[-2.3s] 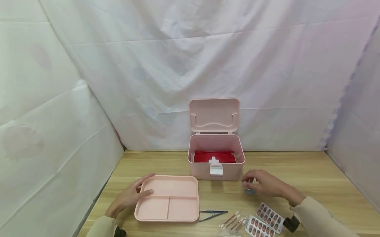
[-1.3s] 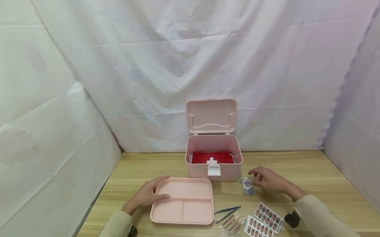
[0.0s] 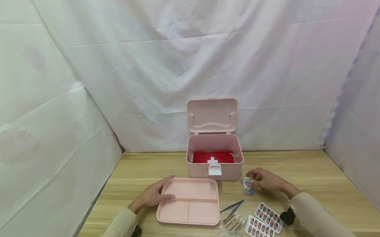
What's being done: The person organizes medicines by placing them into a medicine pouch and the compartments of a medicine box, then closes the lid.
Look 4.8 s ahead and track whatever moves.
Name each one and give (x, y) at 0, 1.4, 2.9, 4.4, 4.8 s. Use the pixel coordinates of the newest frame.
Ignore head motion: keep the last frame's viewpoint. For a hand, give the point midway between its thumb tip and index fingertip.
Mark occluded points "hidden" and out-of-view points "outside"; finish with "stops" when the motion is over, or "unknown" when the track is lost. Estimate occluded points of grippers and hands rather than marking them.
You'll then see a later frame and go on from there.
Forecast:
tape roll in clear wrapper: (248, 185) (230, 194) (192, 186) (191, 190) (191, 190)
right hand: (249, 182) (231, 191) (195, 186) (222, 192) (243, 197)

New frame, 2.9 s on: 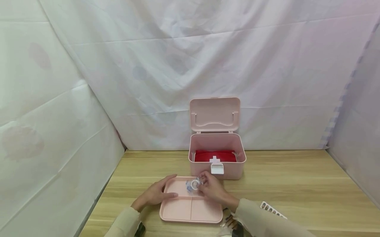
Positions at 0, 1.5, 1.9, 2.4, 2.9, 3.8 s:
capsule blister pack: (271, 209) (271, 209) (271, 209) (271, 209) (272, 218) (272, 215)
right hand: (197, 184) (224, 191) (245, 196) (263, 205) (267, 210) (269, 211)

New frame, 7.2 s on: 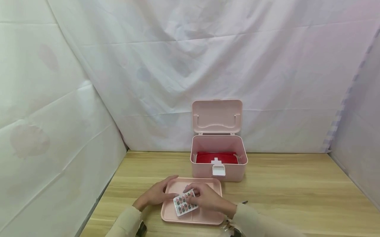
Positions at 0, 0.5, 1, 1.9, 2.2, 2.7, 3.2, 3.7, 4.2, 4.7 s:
capsule blister pack: (185, 203) (179, 206) (178, 207) (177, 211) stops
right hand: (184, 200) (177, 205) (176, 208) (176, 211) (177, 211) (178, 208) (192, 200) (232, 201) (260, 219) (267, 233)

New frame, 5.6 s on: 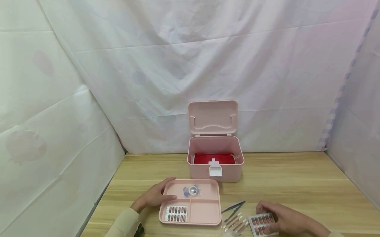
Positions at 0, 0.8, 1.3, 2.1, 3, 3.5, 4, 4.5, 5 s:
capsule blister pack: (263, 224) (250, 211) (226, 206) (190, 199) (175, 206) (173, 209) (173, 212) stops
right hand: (262, 223) (246, 206) (222, 202) (185, 197) (170, 204) (169, 206) (168, 208) (173, 212) (175, 210)

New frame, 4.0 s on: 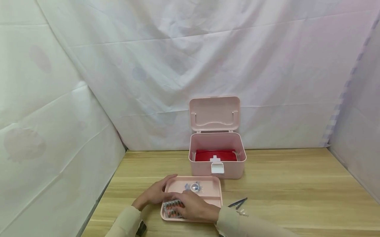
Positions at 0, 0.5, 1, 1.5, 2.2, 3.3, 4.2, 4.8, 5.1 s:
white gauze packet with printed back: hidden hidden hidden hidden hidden (242, 231) (242, 214) (233, 202) (227, 202)
right hand: (169, 206) (175, 210) (177, 208) (195, 202) (235, 220) (238, 236) (242, 206) (235, 192) (230, 194)

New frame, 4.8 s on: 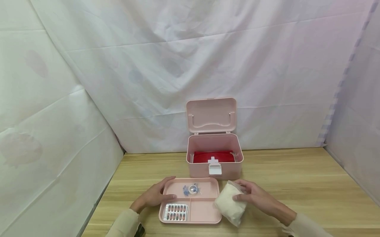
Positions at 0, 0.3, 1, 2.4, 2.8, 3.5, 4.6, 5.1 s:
white gauze packet with printed back: (231, 203) (225, 203) (205, 193) (204, 203) stops
clear bag of cotton swabs: (235, 217) (235, 217) (235, 217) (235, 217) (235, 217) (235, 217) (239, 210) (241, 210)
right hand: (232, 193) (227, 195) (207, 191) (211, 215) (215, 207) (236, 194) (241, 203) (244, 206)

